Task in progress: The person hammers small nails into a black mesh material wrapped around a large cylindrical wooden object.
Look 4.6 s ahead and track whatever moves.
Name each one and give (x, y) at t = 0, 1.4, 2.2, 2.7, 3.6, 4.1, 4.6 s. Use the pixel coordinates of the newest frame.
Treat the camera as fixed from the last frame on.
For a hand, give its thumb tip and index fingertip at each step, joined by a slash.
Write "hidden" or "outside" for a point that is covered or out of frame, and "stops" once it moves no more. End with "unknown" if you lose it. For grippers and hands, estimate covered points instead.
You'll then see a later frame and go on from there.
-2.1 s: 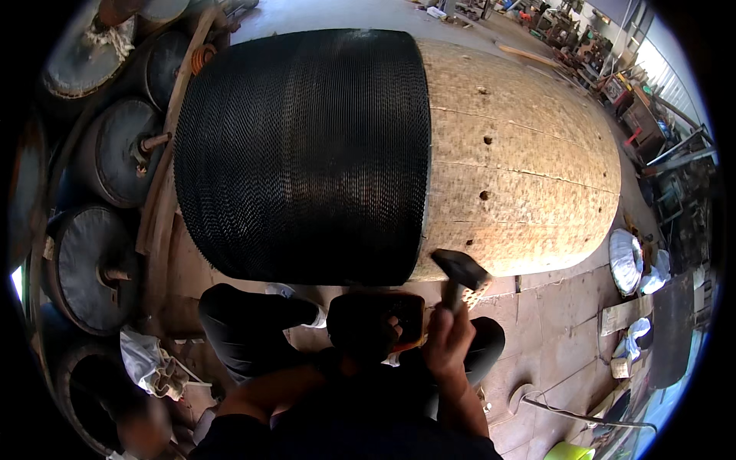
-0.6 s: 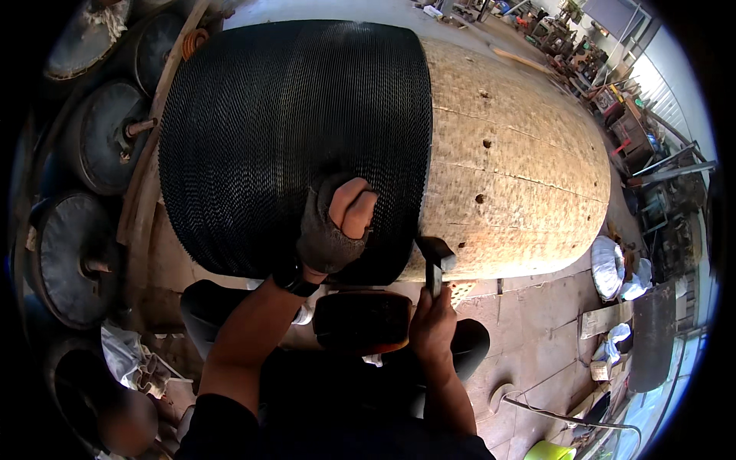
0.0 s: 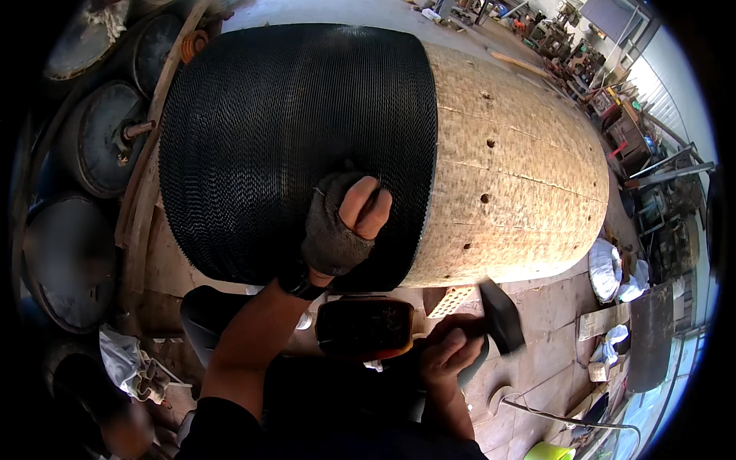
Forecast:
hammer: (492, 322) (420, 292) (436, 296) (428, 287) (428, 288) (460, 323) (457, 313)
left hand: (373, 202)/(393, 194) (395, 253)/(407, 240) (401, 272)/(419, 249) (411, 272)/(419, 244) (374, 355)/(374, 344) stops
right hand: (455, 322)/(447, 321) (413, 318)/(421, 315) (424, 321)/(430, 316) (420, 318)/(427, 315) (421, 319)/(424, 317) (433, 335)/(428, 333) (430, 321)/(427, 326)

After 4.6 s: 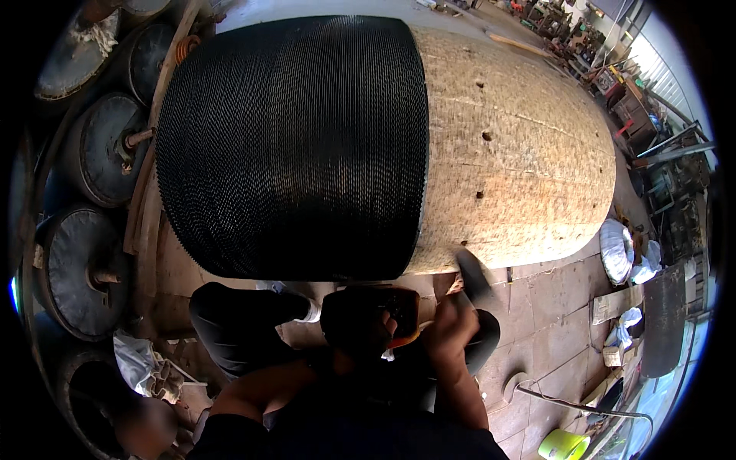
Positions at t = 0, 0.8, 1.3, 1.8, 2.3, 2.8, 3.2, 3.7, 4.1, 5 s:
hammer: (469, 284) (434, 264) (457, 260) (431, 268) (458, 265) (440, 239) (448, 274) (439, 285) (436, 275) (441, 278)
large wooden cylinder with black mesh: (396, 149) (396, 149) (396, 149) (396, 149) (397, 148) (396, 147) (393, 154) (394, 165) stops
left hand: (387, 335)/(388, 324) (393, 297)/(393, 278) (374, 199)/(382, 184) (354, 185)/(366, 166) (349, 160)/(370, 143) (349, 160)/(369, 144) (348, 151)/(363, 126) (401, 255)/(416, 234) (413, 257)/(422, 221) (405, 252)/(413, 218)
right hand: (441, 293)/(439, 299) (431, 291)/(435, 293) (436, 284)/(449, 274) (430, 297)/(437, 286) (445, 293)/(445, 285) (438, 277)/(443, 273) (437, 301)/(436, 306) (432, 312)/(432, 315) (425, 304)/(432, 298) (433, 307)/(434, 307)

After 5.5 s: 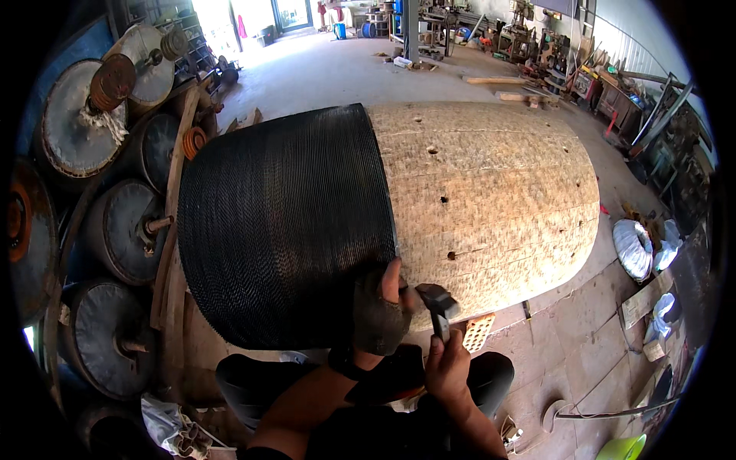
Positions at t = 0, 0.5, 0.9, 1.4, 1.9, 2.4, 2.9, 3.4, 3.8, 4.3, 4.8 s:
hammer: (439, 313) (438, 312) (438, 311) (447, 308) (447, 320) (448, 343) (455, 345) (454, 317) (428, 292) (431, 284) (426, 284)
left hand: (403, 291)/(396, 259) (403, 290)/(396, 260) (400, 291)/(396, 259) (406, 308)/(404, 280) (406, 364)/(407, 349) (399, 377)/(396, 366) (405, 380)/(405, 369) (387, 342)/(385, 325) (391, 299)/(385, 277) (388, 294)/(390, 270) (396, 293)/(412, 262)
right hand: (430, 339)/(439, 334) (431, 340)/(441, 336) (430, 339)/(442, 336) (432, 340)/(434, 340) (413, 363)/(412, 356) (408, 387)/(410, 378) (415, 384)/(418, 381) (418, 352)/(420, 348) (397, 323)/(402, 314) (396, 316)/(401, 311) (396, 315)/(403, 310)

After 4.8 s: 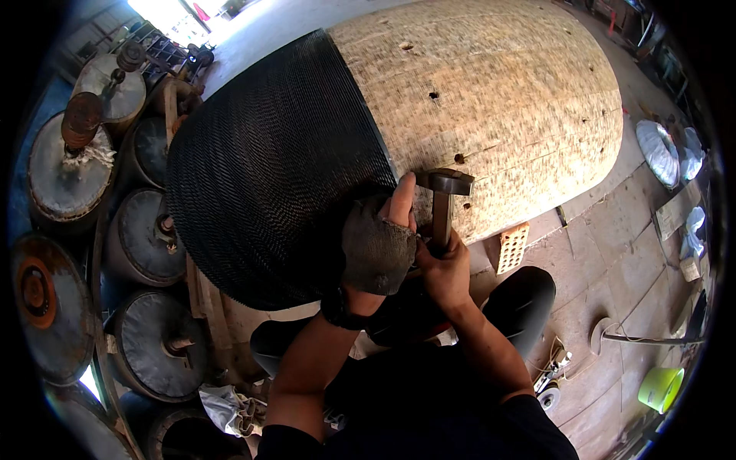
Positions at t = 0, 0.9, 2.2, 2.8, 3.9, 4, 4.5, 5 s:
hammer: (443, 199) (455, 224) (466, 223) (459, 221) (494, 235) (500, 238) (481, 223) (461, 222)
left hand: (405, 215)/(412, 175) (413, 208)/(409, 162) (437, 315)/(435, 301) (434, 309)/(430, 298) (437, 311)/(432, 298) (439, 310)/(433, 294) (379, 248)/(373, 236) (370, 230)/(364, 223)
right hand: (415, 240)/(423, 233) (458, 262)/(465, 252) (464, 265)/(464, 263) (461, 258)/(464, 260) (467, 265)/(471, 264) (465, 262)/(470, 262) (470, 257)/(473, 257) (456, 257)/(467, 253)

